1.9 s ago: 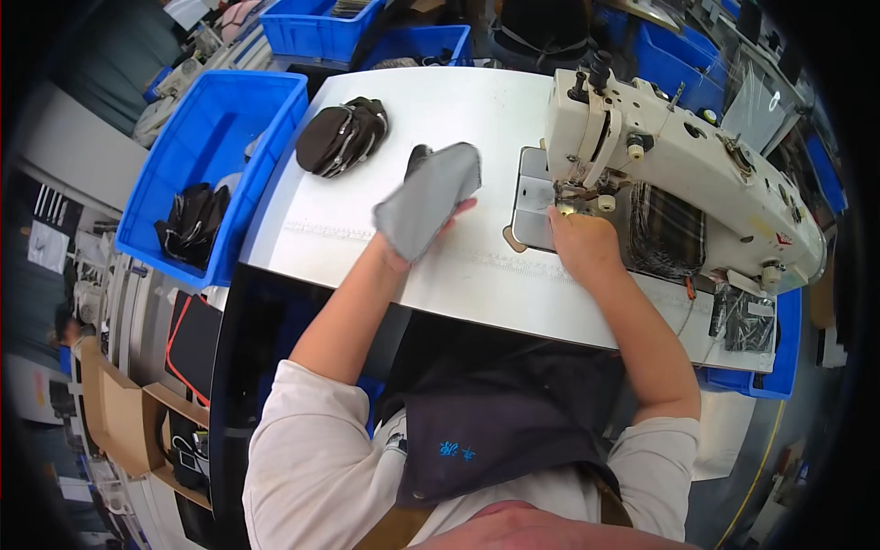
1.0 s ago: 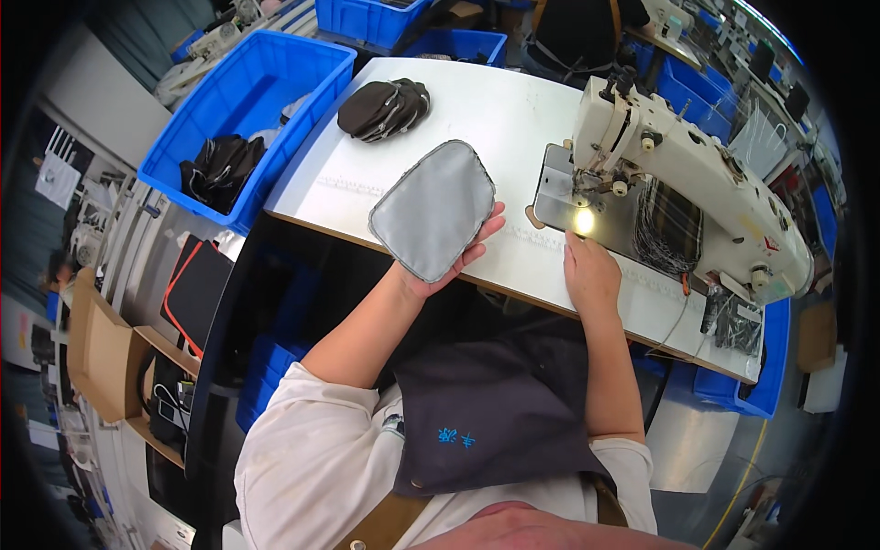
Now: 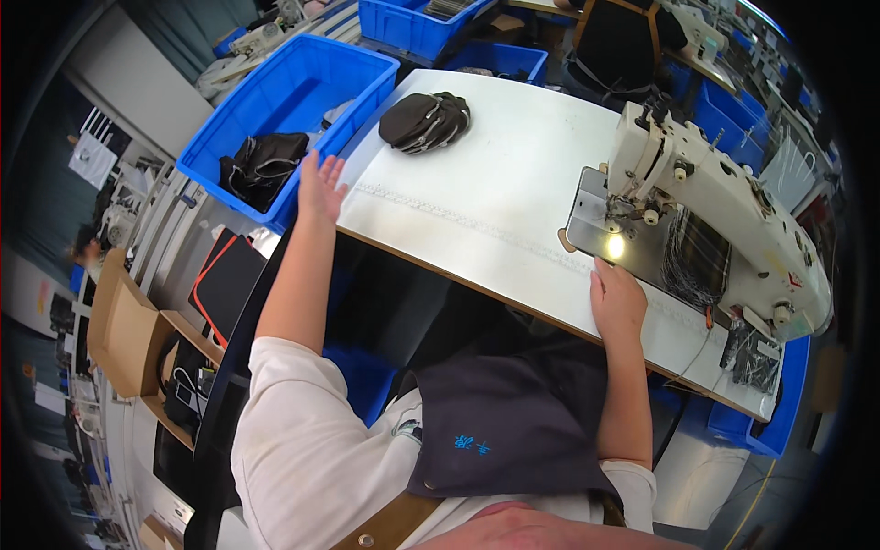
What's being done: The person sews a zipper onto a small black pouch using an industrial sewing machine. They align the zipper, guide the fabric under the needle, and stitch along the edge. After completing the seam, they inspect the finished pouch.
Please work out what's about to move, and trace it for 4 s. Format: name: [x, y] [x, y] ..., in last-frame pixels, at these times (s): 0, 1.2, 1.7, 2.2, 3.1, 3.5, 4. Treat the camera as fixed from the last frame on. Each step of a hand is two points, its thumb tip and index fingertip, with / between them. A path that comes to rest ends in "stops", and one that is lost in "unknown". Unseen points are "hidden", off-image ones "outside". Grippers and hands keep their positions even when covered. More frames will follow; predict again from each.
plaid fabric panel: [698, 256] [690, 254] [572, 255] [555, 245] stops
black zippered pouch: [407, 120] [407, 120] [407, 120] [407, 120] [424, 84] [555, 323] [556, 343]
left hand: [311, 150]/[318, 152] [430, 163]/[429, 164] [436, 164]/[433, 166] [427, 156]/[425, 158] [398, 96]/[403, 97] [508, 338]/[527, 325] [541, 327]/[554, 321]
right hand: [594, 276]/[598, 262] [695, 270]/[696, 267] [548, 290]/[558, 262] [545, 282]/[552, 251] [557, 272]/[568, 251] [573, 323]/[564, 306] [556, 355]/[556, 339]

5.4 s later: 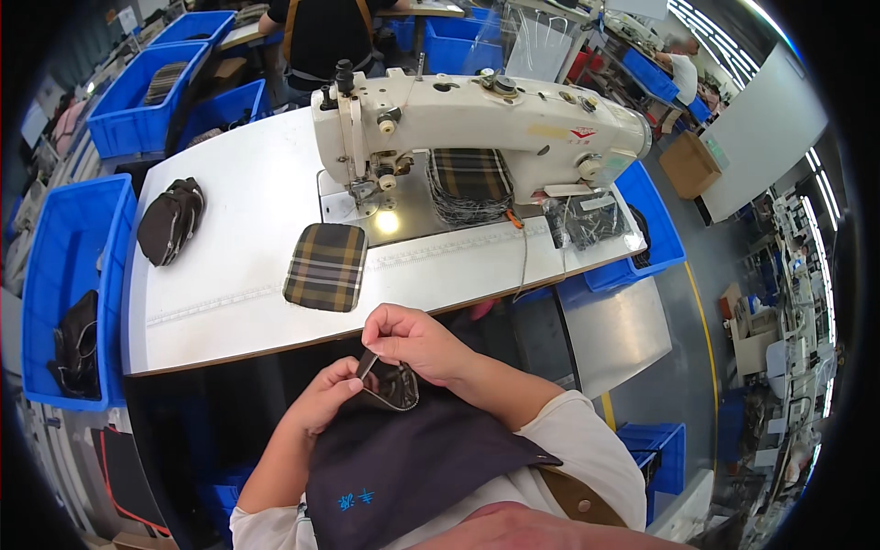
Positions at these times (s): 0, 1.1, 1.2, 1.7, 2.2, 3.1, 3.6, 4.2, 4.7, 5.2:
plaid fabric panel: [326, 267] [326, 267] [326, 267] [326, 267] [322, 263] [361, 284] [356, 280] hidden hidden hidden
black zippered pouch: [388, 382] [346, 355] [345, 358] [340, 362] [312, 324] [319, 256] [316, 254] [318, 260] stops
left hand: [363, 382]/[367, 383] [302, 339]/[301, 338] [297, 333]/[306, 329] [332, 344]/[334, 343] [286, 299]/[291, 297] [336, 227]/[336, 226] [337, 230]/[338, 225] [341, 234]/[339, 225] [336, 230]/[333, 223] [337, 229]/[333, 222]
right hand: [370, 345]/[368, 341] [399, 367]/[362, 369] [389, 375]/[370, 378] [375, 362]/[379, 360] [358, 277]/[349, 247] [369, 269]/[370, 262] [362, 262]/[354, 251] [371, 282]/[361, 266] [375, 284]/[362, 263] [372, 286]/[366, 274]

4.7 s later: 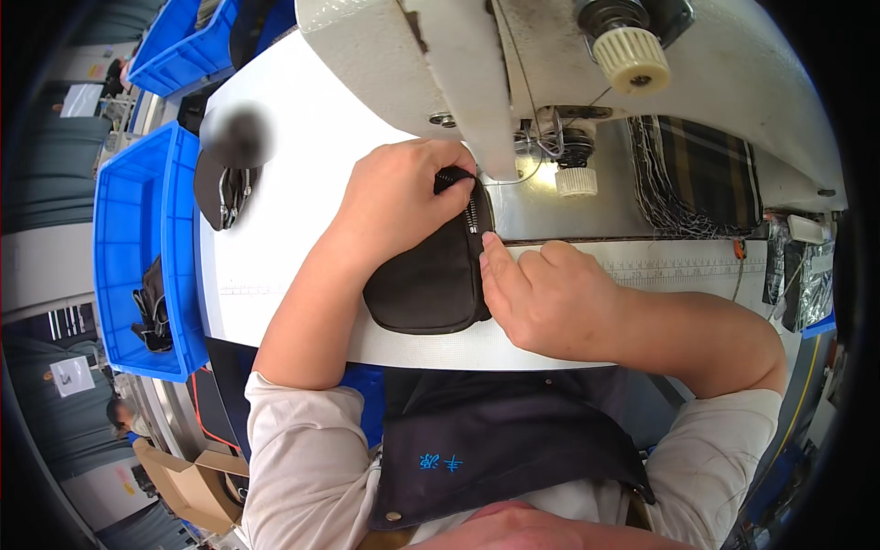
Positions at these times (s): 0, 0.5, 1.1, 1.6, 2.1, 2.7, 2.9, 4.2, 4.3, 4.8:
black zippered pouch: [428, 265] [429, 265] [430, 267] [430, 268] [435, 206] [446, 190] [445, 155] [422, 127] stops
left hand: [463, 186]/[458, 170] [464, 184]/[457, 169] [466, 184]/[456, 170] [468, 184]/[455, 164] [484, 117]/[487, 82] [448, 148]/[444, 111] [480, 238]/[499, 181] [469, 199]/[489, 172] [470, 195]/[488, 170] [474, 196]/[489, 180]
right hand: [516, 289]/[501, 254] [510, 295]/[504, 275] [506, 297]/[507, 272] [511, 295]/[504, 268] [525, 233]/[507, 202] [537, 219]/[523, 195] [532, 225]/[529, 215] [524, 242]/[507, 213] [524, 242]/[504, 211] [530, 248]/[495, 208]

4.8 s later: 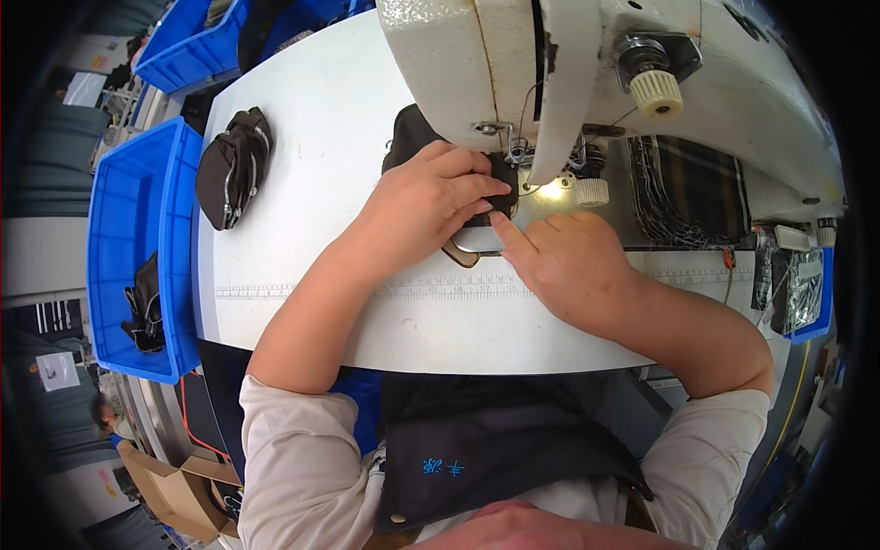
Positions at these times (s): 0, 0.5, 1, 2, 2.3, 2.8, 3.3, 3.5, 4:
black zippered pouch: [435, 136] [431, 132] [430, 122] [441, 120] stops
left hand: [481, 207]/[496, 192] [485, 204]/[501, 189] [480, 179]/[483, 161] [477, 174]/[484, 159] [484, 179]/[495, 156] [497, 178]/[496, 157] [488, 181]/[494, 154] [489, 188]/[496, 156] [492, 178]/[503, 160]
right hand: [532, 258]/[501, 219] [522, 256]/[503, 218] [509, 230]/[515, 206] [521, 176]/[532, 176] [522, 174]/[531, 176] [523, 180]/[528, 177] [521, 174]/[530, 176] [519, 177]/[530, 178] [519, 185]/[527, 187]

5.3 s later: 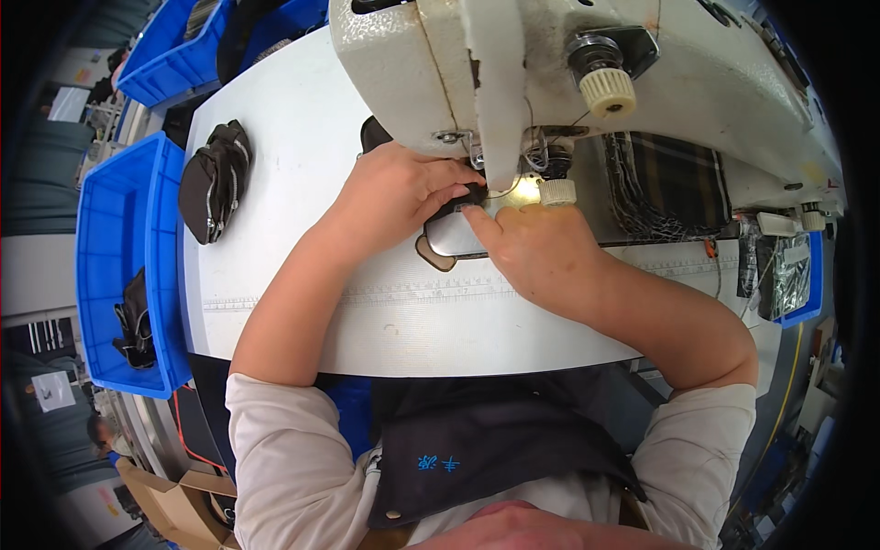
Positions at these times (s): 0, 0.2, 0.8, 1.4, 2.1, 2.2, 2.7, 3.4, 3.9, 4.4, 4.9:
right hand: [508, 244]/[478, 213] [506, 243]/[478, 214] [507, 231]/[481, 192] [505, 232]/[479, 190] [519, 230]/[494, 187] [518, 229]/[494, 187] [512, 230]/[486, 191] [514, 229]/[490, 195] [515, 221]/[489, 189] [519, 230]/[485, 199] [516, 228]/[483, 196]

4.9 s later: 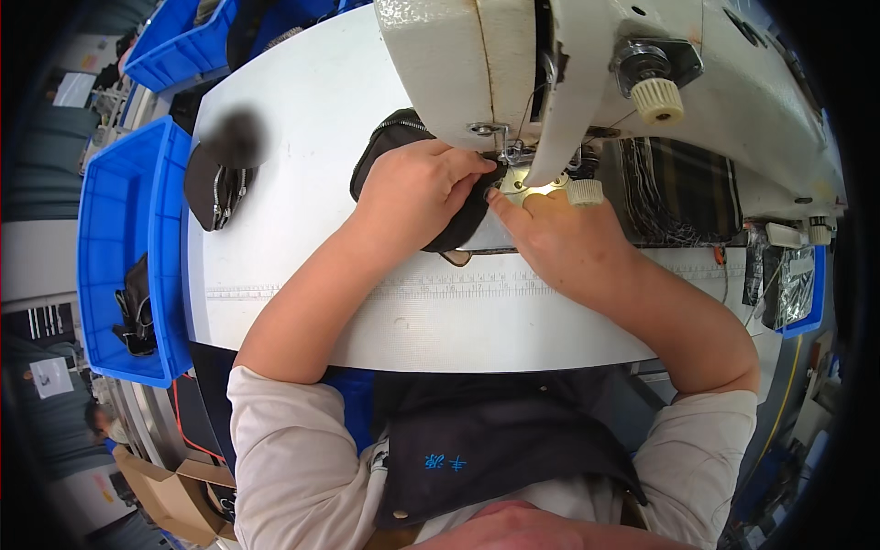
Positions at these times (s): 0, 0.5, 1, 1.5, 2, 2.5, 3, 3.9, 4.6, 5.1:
black zippered pouch: [401, 140] [408, 154] [404, 153] [428, 156] [423, 165] [401, 163] [399, 165] [416, 170] [413, 177] [414, 178]
left hand: [473, 176]/[484, 165] [483, 188]/[489, 176] [485, 195]/[488, 167] [449, 250]/[484, 194] [461, 256]/[498, 212] [490, 232]/[496, 197] [499, 252]/[495, 197] [458, 259]/[502, 214] [463, 246]/[504, 193] [471, 238]/[504, 188]
right hand: [530, 226]/[499, 191] [535, 224]/[511, 197] [536, 212]/[512, 185] [518, 253]/[503, 236] [525, 276]/[521, 255] [529, 276]/[522, 249] [530, 281]/[528, 259] [540, 281]/[514, 246] [539, 277]/[520, 252] [533, 267]/[522, 251]

